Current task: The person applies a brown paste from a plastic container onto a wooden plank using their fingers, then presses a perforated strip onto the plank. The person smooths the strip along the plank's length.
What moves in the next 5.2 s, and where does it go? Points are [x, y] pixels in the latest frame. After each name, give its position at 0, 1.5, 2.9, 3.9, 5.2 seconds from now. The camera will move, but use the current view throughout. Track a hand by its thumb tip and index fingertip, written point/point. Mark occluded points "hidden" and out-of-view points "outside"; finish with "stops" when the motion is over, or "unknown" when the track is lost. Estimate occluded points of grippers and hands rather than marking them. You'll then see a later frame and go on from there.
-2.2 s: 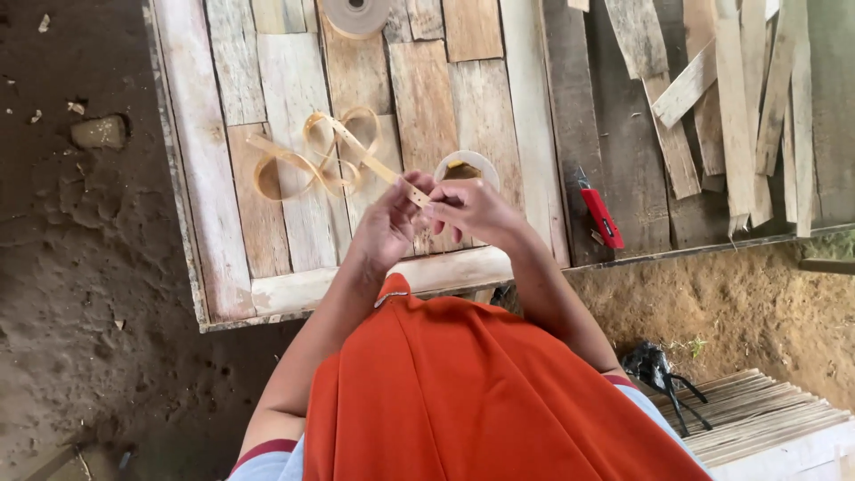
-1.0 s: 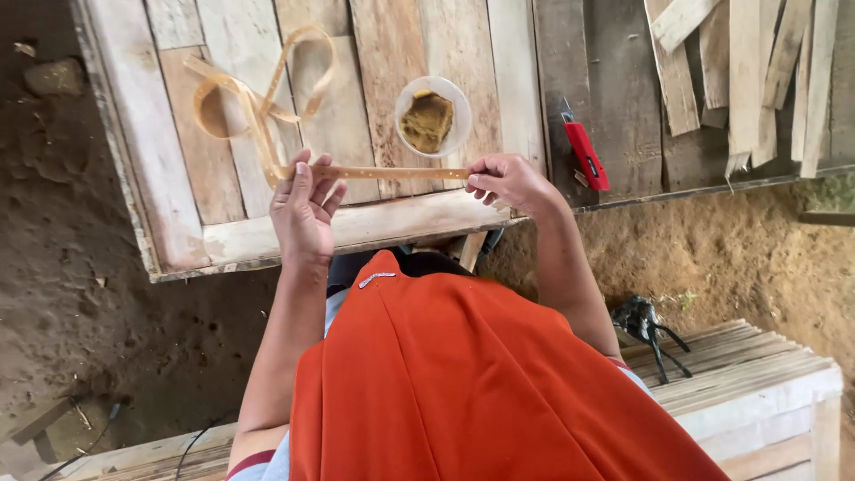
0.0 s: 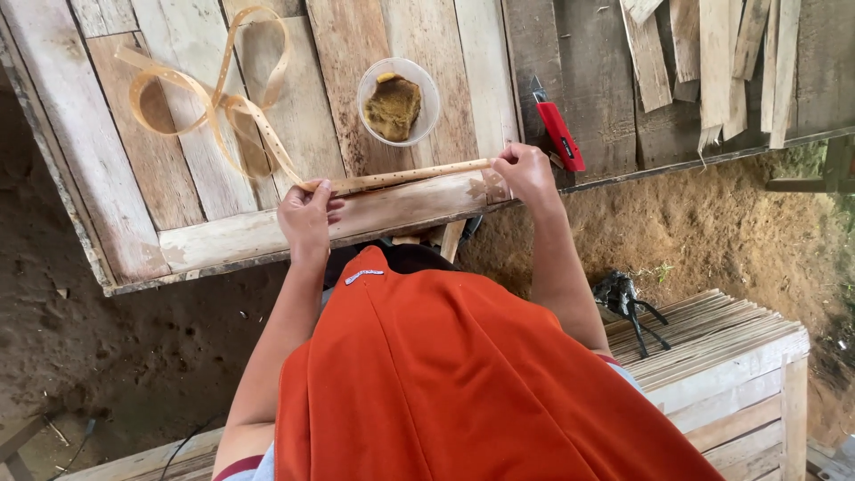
perforated tan tape strip: [297, 180] [316, 190] [316, 189] [312, 188] [295, 189]
left hand: [326, 182]/[323, 183] [337, 200]/[320, 210] [338, 200]/[321, 209] [335, 196]/[318, 205] [272, 198]/[268, 202]
right hand: [494, 165]/[497, 166] [501, 163]/[506, 166] [472, 165]/[493, 133] [362, 209]/[390, 175] [364, 204]/[389, 172]

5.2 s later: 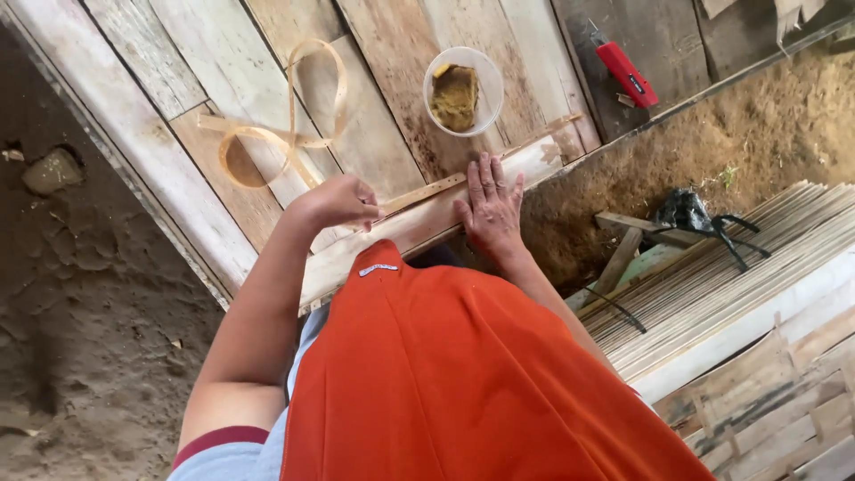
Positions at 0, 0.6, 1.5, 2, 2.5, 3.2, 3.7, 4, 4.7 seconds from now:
perforated tan tape strip: [393, 206] [391, 209] [392, 210] [402, 207] [393, 206] [315, 193] [354, 215] [331, 231] [340, 227]
left hand: [380, 221]/[375, 225] [379, 225]/[374, 232] [381, 222]/[374, 236] [388, 215]/[378, 230] [381, 214]/[373, 228] [375, 219]/[369, 230] [350, 210]/[336, 225] [302, 209]/[297, 201] [286, 195]/[298, 186]
right hand: [454, 202]/[471, 164] [441, 201]/[459, 167] [491, 159]/[489, 146] [545, 131]/[553, 133] [477, 170]/[478, 149] [405, 215]/[418, 181] stops

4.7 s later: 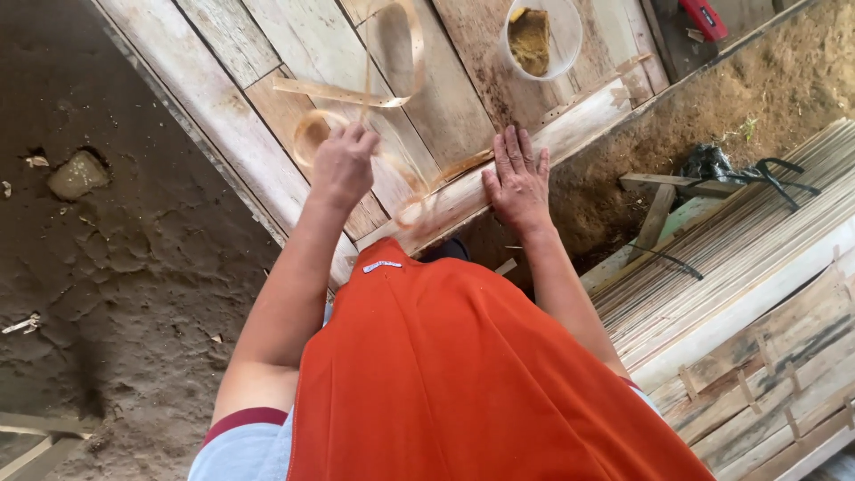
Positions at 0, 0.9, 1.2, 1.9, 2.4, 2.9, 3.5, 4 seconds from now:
perforated tan tape strip: [417, 187] [400, 196] [402, 210] [388, 213] stops
left hand: [361, 158]/[374, 148] [388, 212]/[386, 199] [387, 230]/[391, 228] [376, 230]/[374, 228] [371, 221]/[371, 225] stops
right hand: [482, 173]/[495, 135] [482, 173]/[494, 135] [482, 175]/[494, 137] [491, 165]/[498, 131] [448, 97]/[456, 61] [439, 105]/[463, 70] [417, 126]/[441, 93] [395, 134]/[415, 99]

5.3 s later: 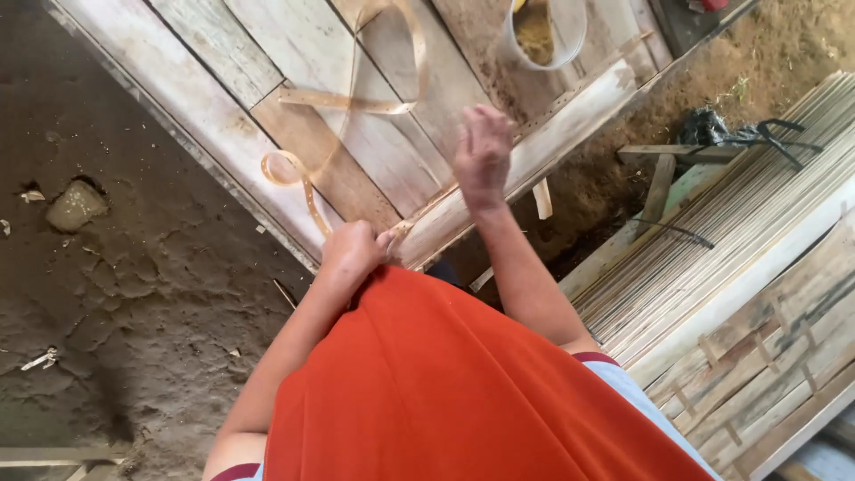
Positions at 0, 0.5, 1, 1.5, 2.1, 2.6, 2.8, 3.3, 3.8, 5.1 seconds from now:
perforated tan tape strip: [401, 227] [323, 223] [316, 202] [317, 166] [305, 221] [324, 160] [331, 149] [347, 120] [360, 113] [358, 108]
clear plastic container with yellow-brown contents: [545, 29] [558, 23] [405, 153] [400, 155] stops
left hand: [392, 236]/[376, 252] [406, 224]/[385, 245] [394, 241]/[383, 255] [379, 254]/[376, 258] [380, 271]/[374, 282] [363, 239]/[364, 232] [380, 238]/[383, 235] [383, 226]/[425, 228] [383, 236]/[414, 231] [380, 233]/[413, 234]
right hand: [458, 127]/[459, 109] [526, 70]/[525, 69] [402, 212]/[400, 175] [371, 211]/[380, 167] [405, 232]/[403, 238] [398, 225]/[397, 228] [389, 231]/[391, 230] [386, 235]/[381, 238] [370, 252]/[365, 254] [377, 239]/[380, 243]

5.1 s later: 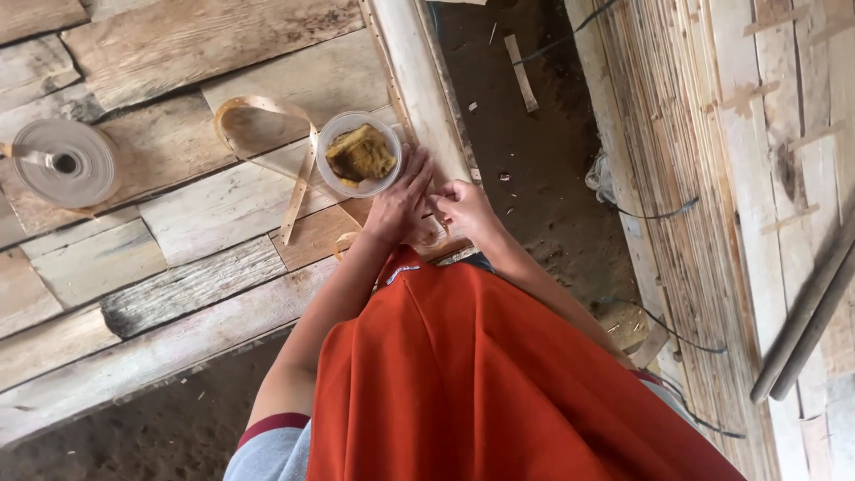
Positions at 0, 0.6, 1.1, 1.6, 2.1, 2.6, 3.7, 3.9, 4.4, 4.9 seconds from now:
perforated tan tape strip: [305, 171] [303, 179] [303, 177] [305, 170] [305, 171] [302, 176] [295, 186] [308, 166] [241, 176] [241, 176]
left hand: [426, 192]/[436, 161] [418, 198]/[433, 160] [423, 195]/[433, 157] [438, 180]/[434, 155] [441, 191]/[434, 154] [451, 222]/[433, 157] [394, 220]/[399, 227] [287, 199]/[280, 178] [404, 215]/[413, 183] [420, 198]/[425, 152]
right hand: [431, 196]/[437, 194] [436, 206]/[433, 212] [439, 218]/[438, 223] [444, 224]/[444, 232] [447, 221]/[444, 231] [452, 227]/[446, 236] [426, 192]/[427, 164] [416, 180]/[414, 149] [415, 160]/[441, 111] [433, 207]/[463, 136]

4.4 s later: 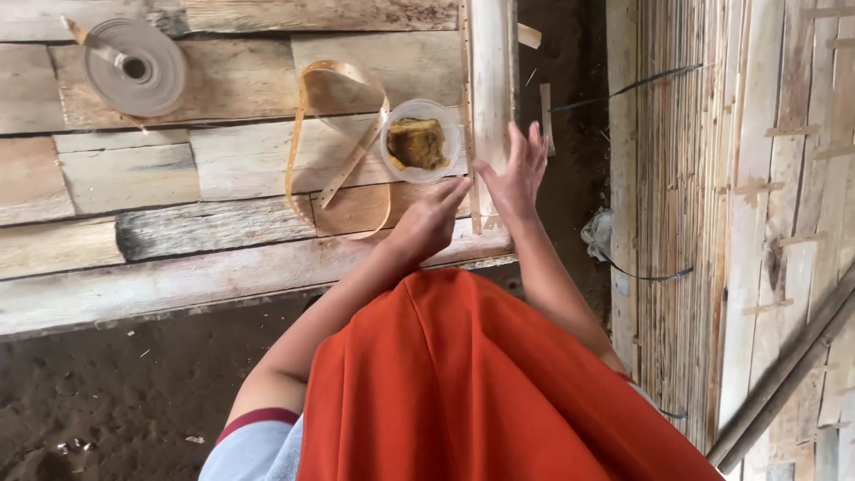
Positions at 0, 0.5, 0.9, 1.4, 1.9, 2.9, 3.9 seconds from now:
clear plastic container with yellow-brown contents: [421, 140] [421, 140] [421, 140] [380, 97] [367, 72] [366, 49] [362, 49]
left hand: [451, 211]/[470, 183] [466, 199]/[483, 159] [468, 196]/[475, 164] [436, 162]/[441, 127] [444, 110]/[438, 67] [446, 61]/[443, 38] [439, 35]/outside
right hand: [472, 163]/[510, 125] [473, 212]/[519, 154] [479, 238]/[513, 183] [481, 102]/[476, 86] [469, 44]/[459, 22] [467, 16]/outside outside

